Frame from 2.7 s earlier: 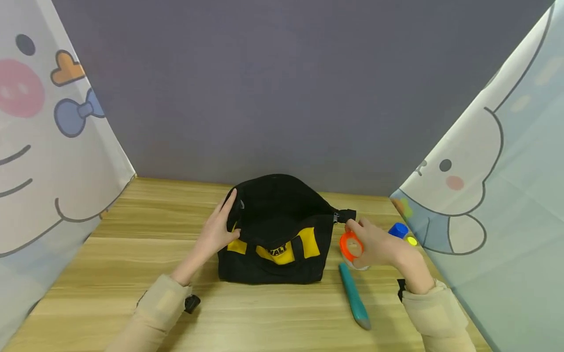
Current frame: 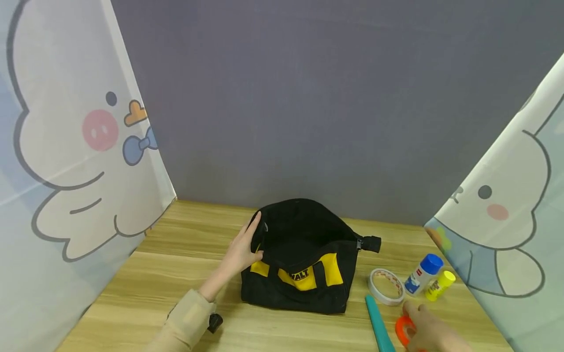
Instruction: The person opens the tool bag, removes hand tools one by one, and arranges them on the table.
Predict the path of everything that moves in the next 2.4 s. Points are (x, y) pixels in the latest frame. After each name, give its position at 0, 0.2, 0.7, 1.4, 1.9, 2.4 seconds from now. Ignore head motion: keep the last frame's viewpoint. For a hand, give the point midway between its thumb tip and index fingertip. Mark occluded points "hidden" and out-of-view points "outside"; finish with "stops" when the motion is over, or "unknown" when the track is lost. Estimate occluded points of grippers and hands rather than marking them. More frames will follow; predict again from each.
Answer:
left hand: (259, 235) (258, 236) (258, 234) (257, 233) (254, 234) (234, 251)
right hand: (410, 341) (410, 345) (409, 345) (411, 346) (407, 334) (398, 319)

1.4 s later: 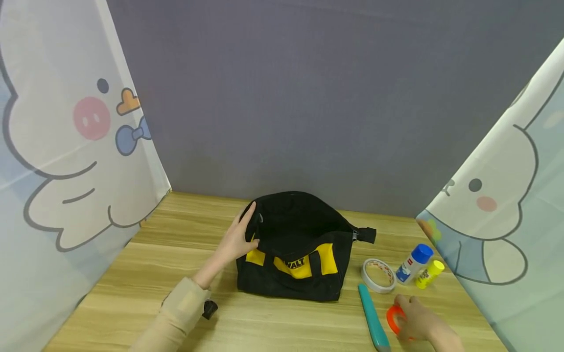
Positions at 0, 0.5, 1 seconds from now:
left hand: (254, 225) (251, 226) (231, 243)
right hand: (401, 332) (398, 321) (389, 307)

